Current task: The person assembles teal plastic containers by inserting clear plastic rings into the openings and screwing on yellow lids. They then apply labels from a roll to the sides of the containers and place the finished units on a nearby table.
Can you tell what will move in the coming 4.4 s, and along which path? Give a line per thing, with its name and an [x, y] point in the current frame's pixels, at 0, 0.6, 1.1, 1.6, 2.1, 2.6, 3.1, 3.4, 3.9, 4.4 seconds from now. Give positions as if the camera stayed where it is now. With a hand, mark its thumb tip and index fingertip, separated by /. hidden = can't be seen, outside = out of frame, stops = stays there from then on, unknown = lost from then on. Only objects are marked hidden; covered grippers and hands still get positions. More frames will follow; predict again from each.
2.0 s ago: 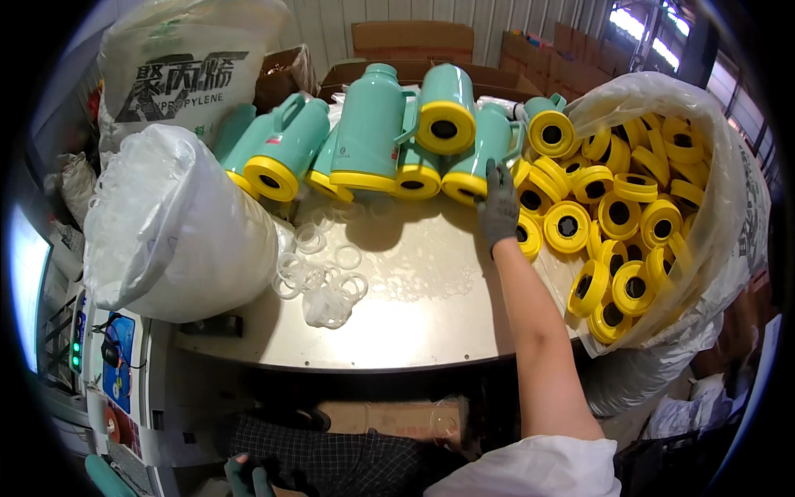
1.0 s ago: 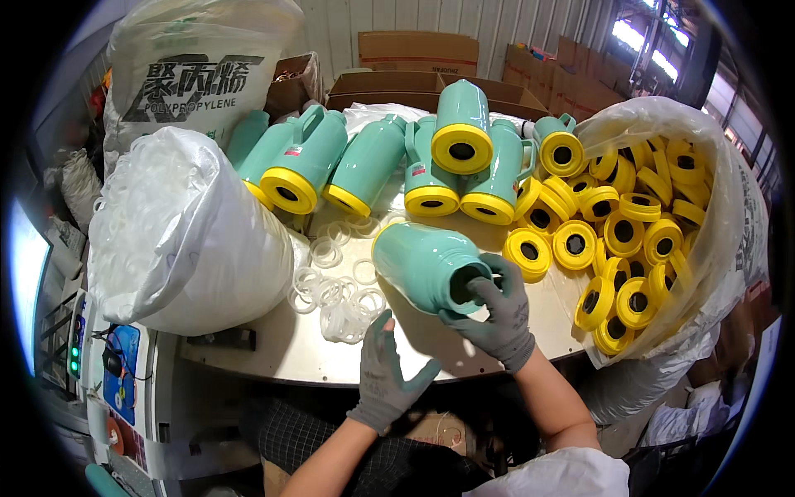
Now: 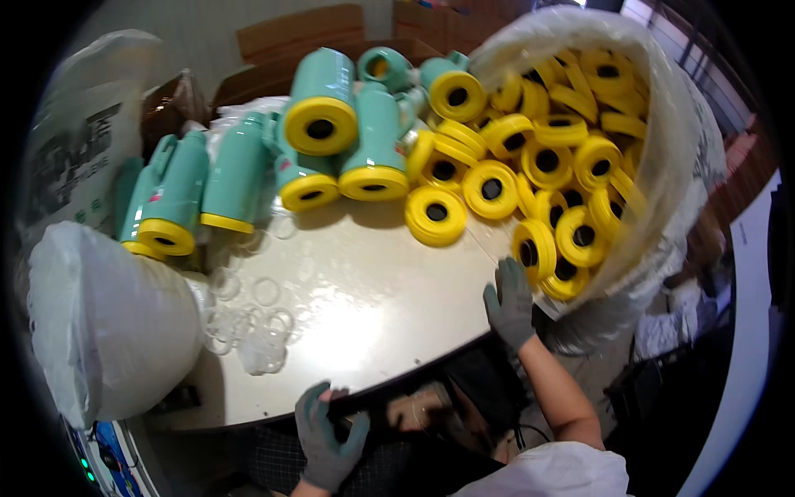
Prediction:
plastic bag of yellow lids: [586, 162] [583, 155] [575, 153] [570, 157] [566, 157] [565, 183] [583, 179] [582, 176] [582, 154] [567, 188]
left hand: [361, 419]/[328, 389] [378, 372]/[369, 355] [384, 373]/[381, 356] [386, 371]/[382, 353] [481, 305]/[489, 268] [482, 289]/[486, 279] [480, 283]/[485, 274] [484, 285]/[487, 276] [485, 288]/[487, 283] [452, 321]/[454, 313]
right hand: [486, 285]/[500, 259] [508, 241]/[510, 231] [505, 229]/[517, 233] [502, 252]/[513, 262] [488, 275]/[492, 274] [495, 329]/[504, 300] [616, 301]/[654, 287] [637, 278]/[640, 280] [634, 297]/[639, 293] [605, 322]/[613, 312]

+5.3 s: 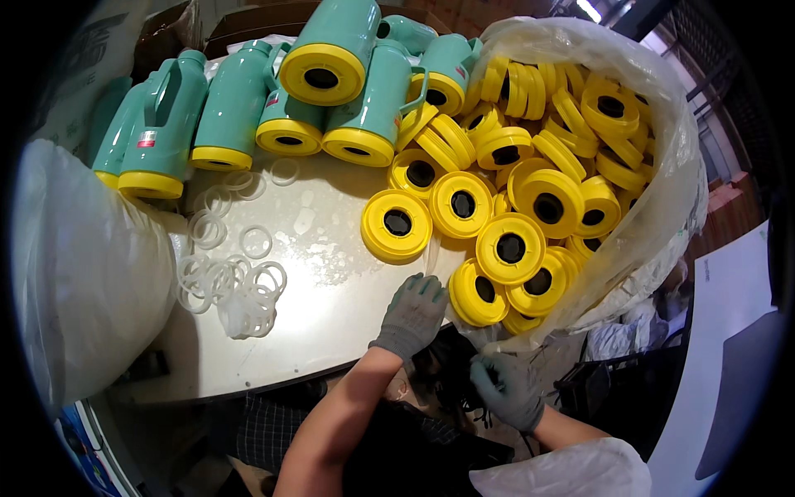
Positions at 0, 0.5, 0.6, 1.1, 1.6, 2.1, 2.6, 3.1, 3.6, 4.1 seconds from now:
plastic bag of yellow lids: [571, 180] [582, 197] [582, 195] [557, 188] stops
left hand: [438, 310]/[441, 297] [432, 314]/[435, 302] [431, 316]/[434, 303] [429, 311]/[421, 287] [313, 467]/[289, 470] outside outside outside outside outside
right hand: [471, 374]/[476, 361] [543, 348]/[558, 331] [524, 357]/[540, 340] [458, 265]/[476, 225] [251, 409]/[226, 384] outside outside [215, 409]/[214, 405] [216, 412]/[214, 410] [192, 350]/[179, 333]

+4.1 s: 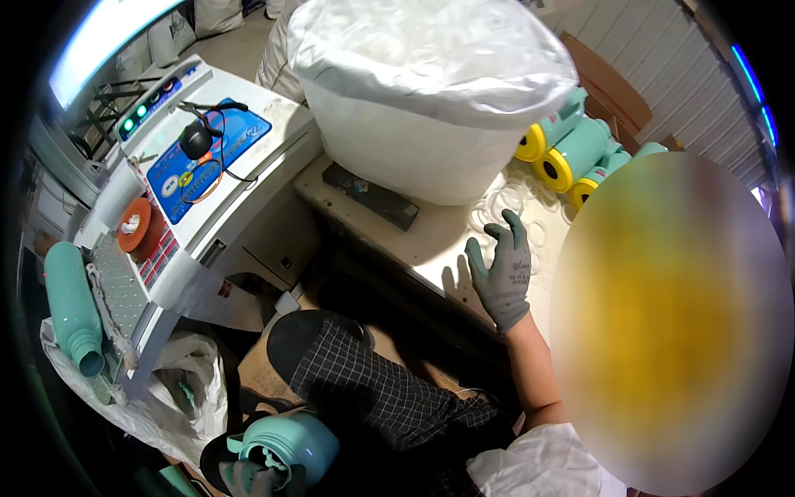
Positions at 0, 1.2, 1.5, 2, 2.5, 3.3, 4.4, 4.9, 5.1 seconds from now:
teal plastic jug: [288, 447] outside outside outside outside [307, 448] [321, 494] [334, 484] [329, 462]
teal plastic scrap: [271, 462] [353, 433] hidden hidden hidden hidden hidden hidden hidden
left hand: [298, 464]/[280, 475] outside outside outside [345, 489]/[289, 464] [364, 425]/[310, 408] [283, 451]/[270, 445] [303, 448]/[295, 438] [306, 407]/[281, 380]
right hand: [470, 246]/[486, 228] [311, 443]/[300, 426] [247, 427]/[228, 407] [343, 301]/[353, 298] [489, 272]/[493, 256] [377, 334]/[362, 317] [333, 482]/[325, 465] [348, 479]/[337, 465] [369, 469]/[359, 449]

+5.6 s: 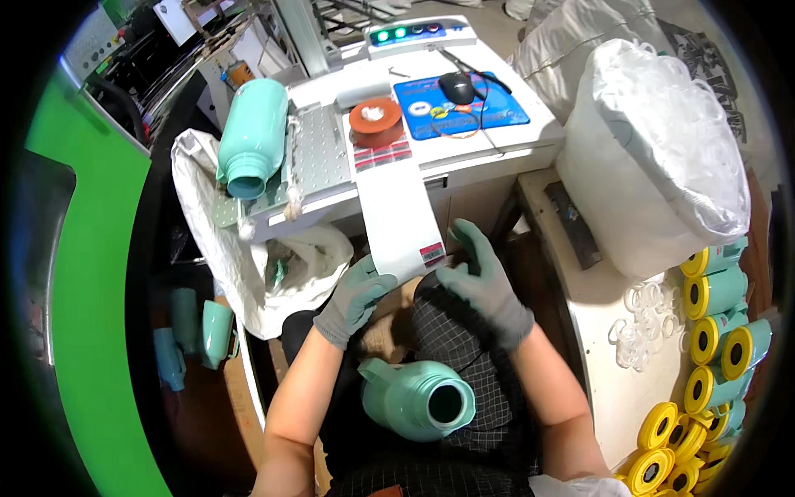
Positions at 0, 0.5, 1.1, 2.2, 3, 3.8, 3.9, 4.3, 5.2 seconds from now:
teal plastic jug: [416, 398] [416, 398] [402, 403] [428, 314] [239, 133] [251, 135] stops
teal plastic jug: [252, 134] [252, 134] [252, 134] [252, 134] [345, 405] [376, 402] [380, 407] [367, 351] [379, 376]
yellow lid with black center: hidden hidden hidden hidden hidden [662, 433] [662, 421] [616, 352] [473, 390]
white strip of red labels: [397, 214] [392, 197] [385, 191] stops
red barcode label: [432, 253] [425, 247] hidden [407, 267] hidden hidden hidden hidden hidden
left hand: [393, 276]/[401, 248] [415, 253]/[406, 243] [486, 420]/[484, 403] [273, 277]/[230, 241] [380, 417]/[340, 358] [340, 396]/[336, 332] [349, 396]/[345, 349] [264, 335]/[280, 325] [293, 363]/[304, 350]
right hand: [445, 272]/[450, 238] [431, 261]/[419, 244] [510, 408]/[493, 398] [519, 368]/[517, 307] [250, 194]/[239, 143] [638, 395]/[660, 391] [644, 417]/[665, 415] [629, 350]/[630, 334] [540, 382]/[502, 343]

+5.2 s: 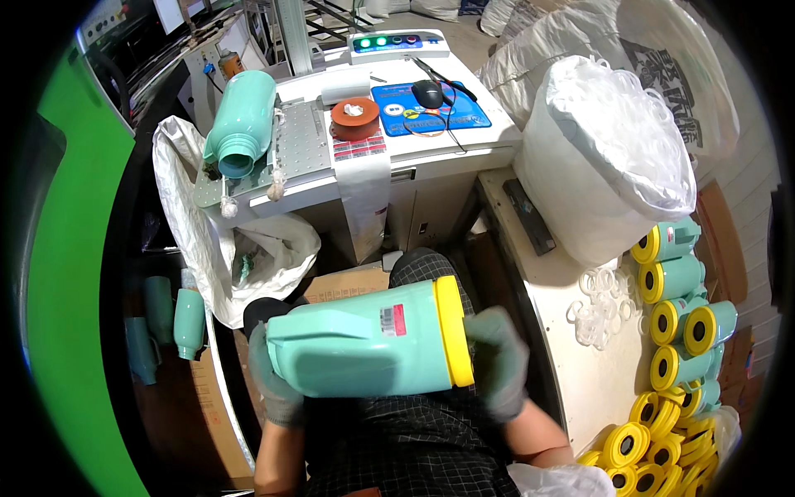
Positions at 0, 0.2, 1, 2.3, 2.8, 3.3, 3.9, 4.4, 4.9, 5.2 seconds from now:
teal plastic jug: [360, 340] [404, 368] [503, 351] hidden hidden hidden hidden hidden hidden hidden
teal plastic jug: [189, 322] [189, 322] [189, 322] [203, 317] [191, 312] [337, 334] [341, 315] [333, 379] [350, 399] [325, 413]
yellow lid with black center: [455, 331] [505, 372] [579, 317] hidden hidden hidden hidden hidden hidden hidden
teal plastic scrap: hidden hidden hidden hidden hidden hidden hidden [367, 365] [333, 307] [316, 275]
left hand: [272, 337]/[283, 325] [293, 342]/[296, 320] [342, 356]/[321, 296] [197, 350]/[200, 353] [186, 370]/[187, 359] [286, 336]/[260, 312] [245, 302]/[218, 280] [385, 400]/[367, 322] [416, 419]/[411, 354] [385, 451]/[386, 395]
right hand: [511, 334]/[474, 303] [567, 285]/[480, 245] [551, 334]/[536, 316] [418, 315]/[413, 303] [360, 328]/[356, 313] [361, 368]/[365, 356] [384, 359]/[379, 338] [463, 357]/[452, 354] [431, 405]/[429, 393] [337, 313]/[345, 266]

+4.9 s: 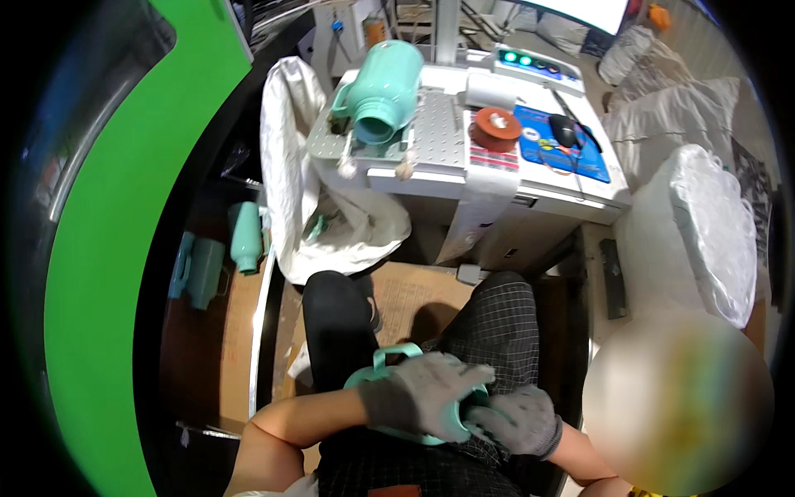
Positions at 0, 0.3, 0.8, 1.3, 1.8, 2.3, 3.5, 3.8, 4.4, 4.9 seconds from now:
teal plastic jug: [410, 398] [387, 407] [444, 379] [462, 384] [438, 379] [431, 390] [455, 375] [455, 375] [455, 385] [456, 382]
white strip of red labels: [486, 196] [486, 196] [486, 196] [486, 196] [486, 196] [486, 196] [490, 217] [494, 205] [488, 220] [488, 220]
teal plastic scrap: [433, 306] [425, 269] hidden hidden hidden hidden hidden hidden hidden hidden
left hand: [462, 435]/[482, 373] [425, 458]/[456, 406] [437, 386]/[464, 338] [464, 389]/[489, 319] [437, 394]/[449, 372] [454, 349]/[456, 339] [472, 266]/[471, 241] [495, 266]/[500, 247] [487, 409]/[497, 395] [487, 449]/[489, 440]
right hand: [483, 427]/[484, 415] [433, 313]/[459, 270] [586, 384]/[591, 382] [519, 361]/[527, 349] [446, 403]/[457, 368] [443, 394]/[461, 378] [503, 277]/[498, 259] [505, 273]/[496, 259] [526, 391]/[498, 398] [533, 407]/[517, 384]

